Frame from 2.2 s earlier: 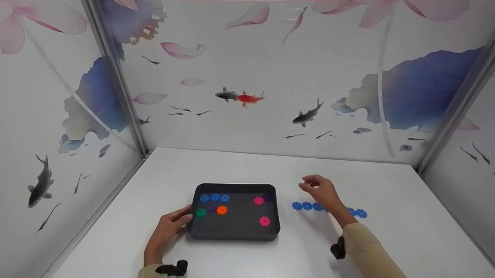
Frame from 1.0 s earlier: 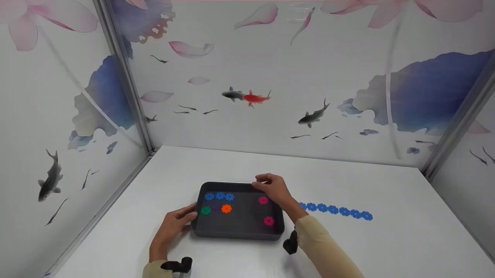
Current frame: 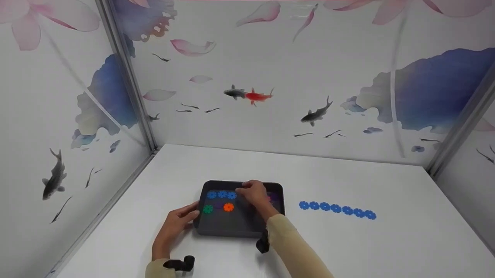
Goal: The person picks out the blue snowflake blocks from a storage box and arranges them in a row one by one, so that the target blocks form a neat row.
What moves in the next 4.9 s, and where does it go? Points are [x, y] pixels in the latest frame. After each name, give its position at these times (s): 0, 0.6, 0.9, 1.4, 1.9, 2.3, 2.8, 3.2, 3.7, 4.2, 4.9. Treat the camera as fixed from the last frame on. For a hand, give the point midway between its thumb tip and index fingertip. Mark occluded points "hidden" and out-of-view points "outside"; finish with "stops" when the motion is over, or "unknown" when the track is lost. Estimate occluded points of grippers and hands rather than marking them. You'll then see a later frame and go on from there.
blue snowflake block: [231, 195] [231, 195] [231, 195] [231, 195] [232, 197] [232, 198] [235, 195] [244, 190] [261, 189] [279, 194] [313, 195]
right hand: [244, 188] [237, 191] [237, 193] [235, 195] [235, 198] [236, 198] [242, 198] [248, 191] [264, 190] [283, 196] [316, 196]

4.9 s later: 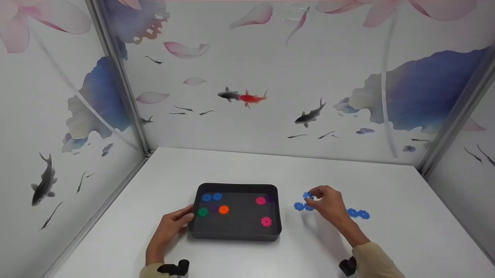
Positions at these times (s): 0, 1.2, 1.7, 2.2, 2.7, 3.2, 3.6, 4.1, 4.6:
blue snowflake block: [307, 196] [369, 202] [375, 211] [375, 214] stops
right hand: [310, 197] [371, 205] [377, 211] [377, 214] [360, 200] [326, 187] [304, 190] [282, 190] [263, 184]

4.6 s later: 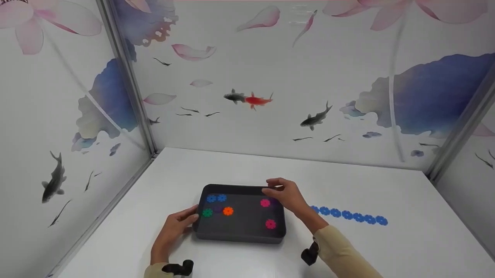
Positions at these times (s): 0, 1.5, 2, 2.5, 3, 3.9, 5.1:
blue snowflake block: [222, 198] [222, 198] [222, 198] [222, 198] [221, 198] [222, 200] [233, 192]
right hand: [268, 187] [235, 185] [230, 191] [227, 196] [227, 197] [228, 202] [243, 196]

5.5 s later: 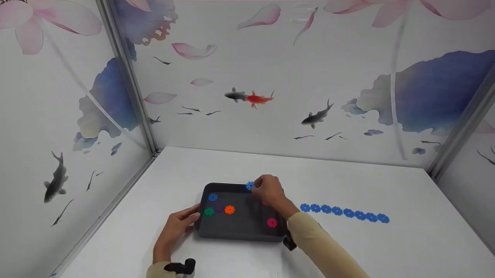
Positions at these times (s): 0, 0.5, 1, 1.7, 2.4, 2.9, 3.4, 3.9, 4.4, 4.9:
blue snowflake block: [251, 186] [275, 183] [306, 181] [350, 190] [387, 203] [393, 214] [394, 217] stops
right hand: [258, 187] [282, 184] [312, 184] [355, 194] [392, 206] [400, 216] [400, 220] [400, 220] [372, 196] [325, 181]

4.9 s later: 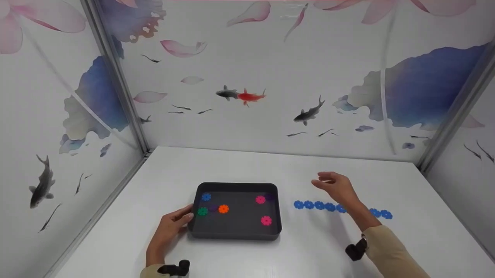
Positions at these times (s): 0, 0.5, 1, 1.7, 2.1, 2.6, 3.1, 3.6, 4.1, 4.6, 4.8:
right hand: [318, 178] [281, 175] [254, 178] [234, 189] [226, 190] [221, 194] [215, 193] [213, 196] stops

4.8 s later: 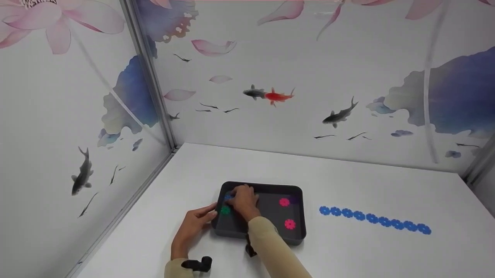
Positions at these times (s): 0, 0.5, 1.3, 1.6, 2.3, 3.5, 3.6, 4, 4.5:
blue snowflake block: [228, 197] [228, 200] [232, 198] [238, 193] [269, 191] [350, 193] [358, 196] [387, 204] [419, 214]
right hand: [233, 197] [233, 198] [238, 200] [244, 197] [274, 192] [352, 194] [360, 198] [390, 206] [423, 215]

